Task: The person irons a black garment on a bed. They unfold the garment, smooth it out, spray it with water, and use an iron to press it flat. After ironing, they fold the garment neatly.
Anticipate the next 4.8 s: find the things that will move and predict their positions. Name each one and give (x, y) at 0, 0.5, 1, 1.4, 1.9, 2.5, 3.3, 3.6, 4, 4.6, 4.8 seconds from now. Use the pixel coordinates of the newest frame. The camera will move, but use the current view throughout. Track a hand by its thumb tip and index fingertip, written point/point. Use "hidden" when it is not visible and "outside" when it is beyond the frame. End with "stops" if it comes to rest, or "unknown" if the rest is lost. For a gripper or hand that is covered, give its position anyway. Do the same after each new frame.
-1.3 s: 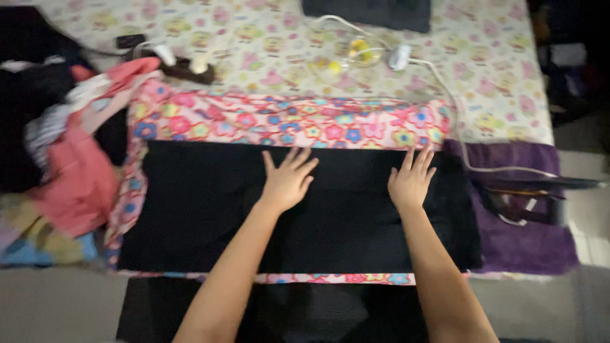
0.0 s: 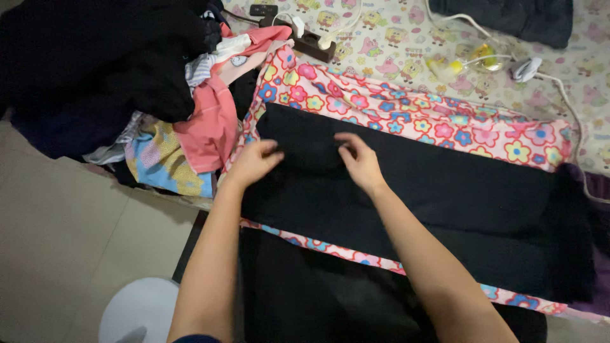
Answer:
black T-shirt: (400, 205) (398, 201) (398, 201) (398, 208) (375, 206) (387, 209) (361, 206) (373, 208) (332, 185) (335, 193) (327, 194)
left hand: (281, 156)/(279, 147) (285, 127)/(276, 129) (334, 154)/(327, 126) (337, 166)/(330, 134) (490, 238)/(492, 198) (554, 241)/(517, 202) (511, 196)/(512, 200) (473, 174)/(479, 182) (289, 139)/(298, 146) (273, 173)/(276, 147) (290, 162)/(280, 129)
right hand: (340, 150)/(337, 137) (336, 136)/(339, 118) (332, 144)/(346, 119) (452, 178)/(484, 162) (550, 261)/(577, 257) (531, 277)/(572, 274) (540, 244)/(530, 228) (492, 204)/(506, 186) (330, 169)/(352, 145) (299, 175)/(314, 149) (332, 159)/(341, 142)

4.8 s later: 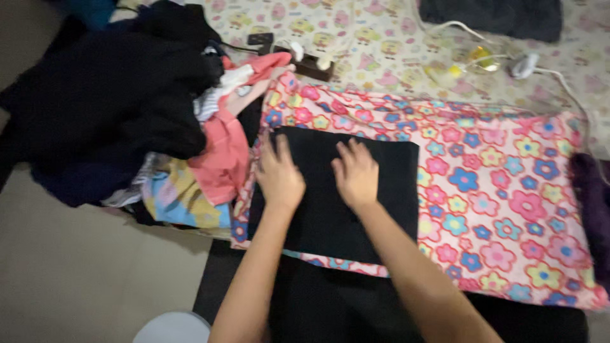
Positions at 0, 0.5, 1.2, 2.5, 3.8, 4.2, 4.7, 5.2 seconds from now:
black T-shirt: (334, 197) (323, 192) (326, 195) (531, 21) (422, 177) (422, 180) (415, 179) (412, 177)
left hand: (293, 170)/(279, 140) (372, 154)/(361, 130) (369, 104)/(359, 78) outside (404, 219)/(400, 189) (411, 187)/(400, 156) (411, 131)/(396, 94) (366, 166)/(353, 155)
right hand: (334, 162)/(340, 144) (408, 143)/(407, 131) (404, 109)/(412, 88) outside (407, 223)/(417, 198) (421, 195)/(441, 172) (421, 141)/(454, 111) (439, 182)/(462, 157)

